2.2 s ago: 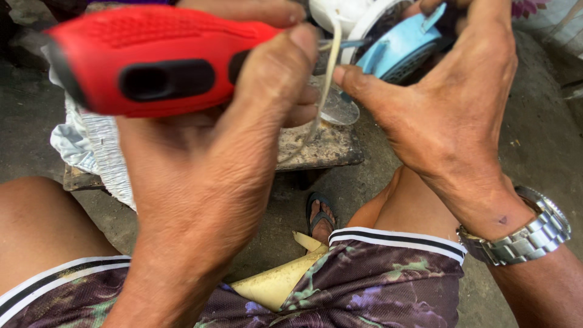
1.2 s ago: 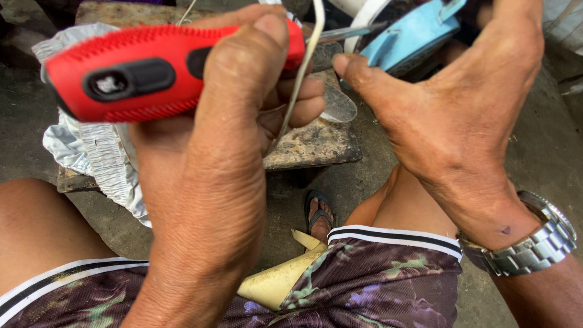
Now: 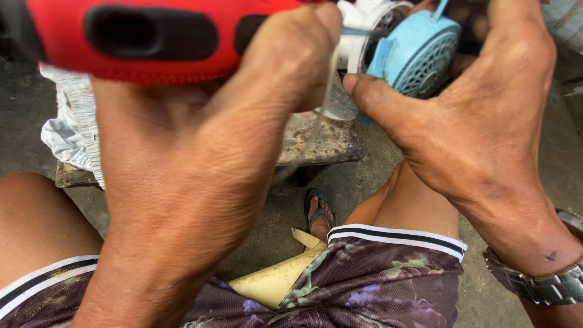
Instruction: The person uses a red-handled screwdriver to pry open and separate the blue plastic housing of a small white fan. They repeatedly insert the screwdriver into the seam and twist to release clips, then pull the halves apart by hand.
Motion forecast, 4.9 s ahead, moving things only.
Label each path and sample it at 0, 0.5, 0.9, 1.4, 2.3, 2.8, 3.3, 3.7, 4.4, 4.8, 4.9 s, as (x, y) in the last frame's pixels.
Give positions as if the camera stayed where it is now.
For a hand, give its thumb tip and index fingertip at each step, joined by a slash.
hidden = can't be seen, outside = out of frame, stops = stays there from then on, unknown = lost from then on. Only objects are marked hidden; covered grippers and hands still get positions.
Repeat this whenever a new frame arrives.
red-handled screwdriver: (191, 32) (108, 73) (234, 133) (204, 86) (233, 103) outside (268, 82) (263, 66) (192, 134) (243, 161) (230, 158)
blue and white fan motor housing: (401, 47) (394, 59) (344, 98) (305, 110) (296, 144) (305, 147) (315, 139) (310, 137) (346, 115) (360, 107) (353, 109)
white fan clamp with arm: hidden (177, 115) (177, 115) (186, 98) (198, 106) outside (249, 46) (255, 46) (258, 37) stops
white cloth with elastic waistband: (77, 123) (77, 123) (77, 123) (77, 123) (77, 123) (77, 123) (77, 123) (77, 123) (77, 123) (151, 109) (150, 108)
left hand: (281, 36)/(296, 34) outside/(121, 23) (228, 152)/(210, 138) (210, 122)/(196, 120) (220, 117)/(216, 99) outside (254, 76)/(281, 75) (245, 74)/(271, 61) (211, 154)/(184, 156) (244, 181)/(217, 175) (232, 173)/(214, 172)
right hand: (378, 94)/(432, 28) (372, 85)/(429, 20) (317, 120)/(368, 54) (285, 127)/(323, 71) (291, 148)/(290, 112) (299, 143)/(303, 114) (322, 120)/(325, 119) (322, 114)/(317, 122) (370, 98)/(359, 100) (380, 91)/(374, 92) (376, 91)/(370, 93)

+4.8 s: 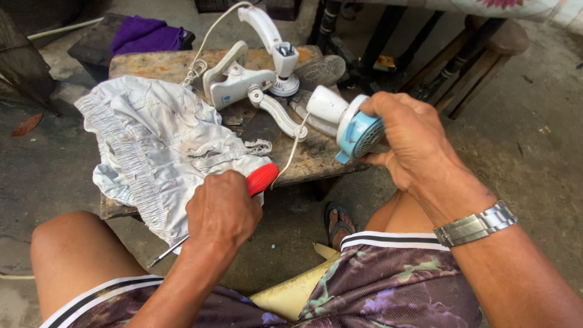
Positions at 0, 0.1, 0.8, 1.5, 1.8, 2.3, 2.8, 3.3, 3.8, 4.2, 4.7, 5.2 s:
red-handled screwdriver: (253, 183) (242, 181) (133, 108) (128, 134) (158, 127) (181, 77) (178, 49) (176, 31) (66, 27) (129, 31) (167, 109) (190, 168)
blue and white fan motor housing: (348, 122) (342, 125) (310, 144) (294, 170) (291, 161) (289, 167) (266, 172) (248, 162) (266, 150) (270, 139) (287, 121) (306, 98)
white cloth with elastic waistband: (164, 150) (164, 150) (182, 148) (182, 166) (182, 166) (189, 170) (181, 168) (166, 167) (160, 165) (180, 174) (182, 163) (180, 132)
left hand: (256, 201)/(231, 198) (244, 195)/(228, 195) (178, 129)/(172, 137) (170, 156)/(161, 176) (181, 150)/(167, 153) (214, 111)/(205, 115) (224, 91)/(213, 98) (212, 83)/(183, 94) (130, 6)/(138, 35) outside (113, 82)/(136, 95) (197, 172)/(211, 157)
right hand: (362, 106)/(360, 107) (359, 107)/(356, 109) (311, 136)/(312, 123) (294, 162)/(286, 142) (294, 152)/(287, 134) (288, 159)/(276, 130) (263, 162)/(246, 136) (248, 147)/(224, 101) (253, 145)/(242, 122) (254, 134)/(243, 118) (271, 112)/(266, 106) (289, 87)/(288, 59)

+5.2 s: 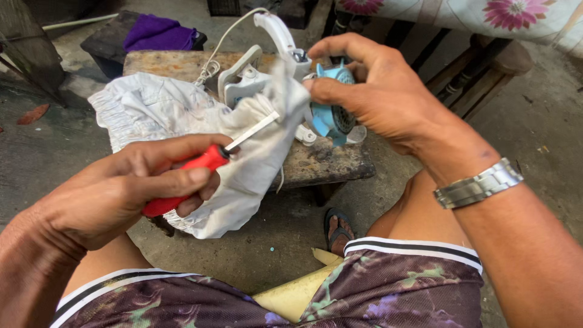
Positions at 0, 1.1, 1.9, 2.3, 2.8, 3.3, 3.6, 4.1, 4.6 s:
red-handled screwdriver: (205, 164) (261, 152) (278, 136) (281, 134) (277, 151) (299, 148) (292, 136) (275, 154) (274, 152)
blue and white fan motor housing: (323, 103) (345, 76) (352, 68) (347, 71) (362, 64) (368, 63) (366, 60) (341, 92) (337, 77)
white cloth with elastic waistband: (200, 128) (191, 121) (203, 111) (191, 113) (207, 117) (201, 128) (205, 119) (181, 120) (203, 122)
left hand: (213, 168)/(224, 155) (263, 167)/(263, 146) (282, 151)/(279, 121) (280, 155)/(286, 139) (278, 158)/(296, 141) (299, 158)/(301, 140) (290, 152)/(304, 139) (271, 169)/(270, 172) (273, 163)/(288, 149)
right hand: (309, 92)/(308, 65) (344, 112)/(364, 58) (326, 100)/(373, 44) (338, 105)/(365, 49) (361, 103)/(383, 48) (368, 100)/(397, 48) (353, 94)/(388, 41) (343, 126)/(359, 63) (319, 102)/(355, 55)

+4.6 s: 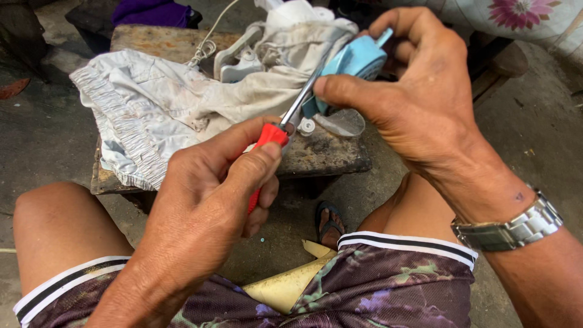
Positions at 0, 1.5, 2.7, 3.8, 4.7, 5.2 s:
red-handled screwdriver: (271, 138) (266, 155) (289, 147) (259, 149) (296, 152) (281, 148)
blue and white fan motor housing: (344, 60) (372, 49) (385, 53) (369, 64) (374, 59) (375, 60)
white cloth with elastic waistband: (196, 100) (196, 108) (199, 115) (195, 103) (197, 118) (198, 112)
left hand: (271, 150)/(287, 137) (275, 161)/(257, 121) (292, 155)/(305, 135) (264, 164)/(253, 125) (306, 160)/(318, 145) (278, 158)/(297, 135)
right hand: (323, 86)/(364, 36) (362, 103)/(395, 51) (373, 115)/(404, 70) (365, 111)/(389, 54) (374, 110)/(409, 50) (344, 101)/(398, 10)

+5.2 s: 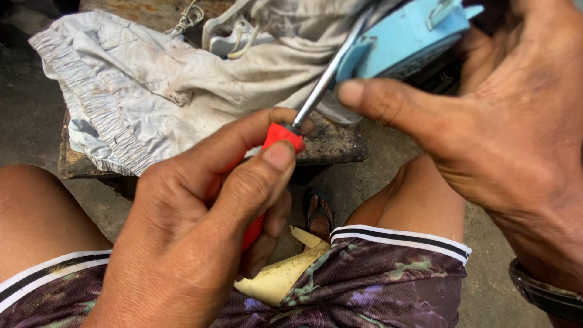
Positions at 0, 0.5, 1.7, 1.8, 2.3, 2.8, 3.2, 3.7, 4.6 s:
red-handled screwdriver: (281, 139) (261, 123) (242, 144) (235, 149) (206, 142) (245, 139) (255, 143) (218, 147) (176, 130)
blue and white fan motor housing: (401, 38) (357, 31) (373, 20) (369, 18) (398, 32) (389, 41) (369, 45) (331, 53) (305, 75)
white cloth with elastic waistband: (182, 91) (172, 85) (171, 91) (171, 90) (179, 84) (172, 86) (179, 85) (176, 90) (180, 83)
left hand: (279, 151)/(300, 123) (248, 124)/(278, 99) (204, 130)/(276, 123) (202, 140)/(270, 127) (177, 137)/(217, 121) (247, 156)/(257, 136) (260, 153)/(269, 124) (219, 162)/(236, 137) (178, 137)/(192, 113)
right hand: (359, 87)/outside (436, 12)/outside outside outside outside/(369, 1) outside outside (372, 16)/(308, 33) (340, 51)/(313, 45)

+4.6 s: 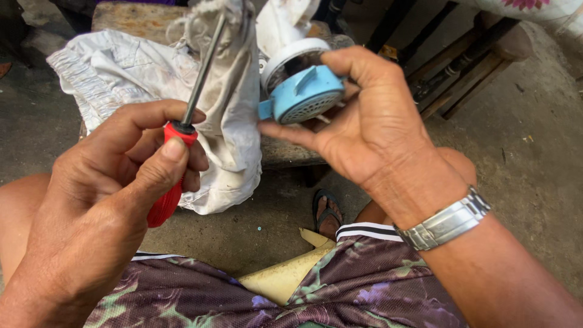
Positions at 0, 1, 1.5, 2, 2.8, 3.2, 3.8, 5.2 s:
red-handled screwdriver: (180, 135) (219, 139) (204, 129) (237, 119) (226, 118) (247, 127) (247, 104) (250, 81)
blue and white fan motor housing: (299, 77) (337, 57) (329, 53) (327, 50) (338, 52) (333, 66) (355, 46) (346, 51)
white cloth with elastic waistband: (182, 91) (182, 90) (153, 81) (155, 82) (170, 70) (152, 90) (167, 68) (146, 91)
left hand: (182, 141)/(195, 119) (227, 149)/(232, 133) (208, 133)/(212, 117) (238, 131)/(239, 120) (229, 131)/(242, 114) (246, 135)/(251, 120) (251, 113)/(259, 90) (294, 91)/(284, 86)
right hand: (329, 54)/(306, 49) (332, 35)/(345, 21) (293, 73)/(377, 28) (301, 90)/(367, 30) (308, 88)/(366, 18) (303, 96)/(368, 37) outside (384, 5)/outside

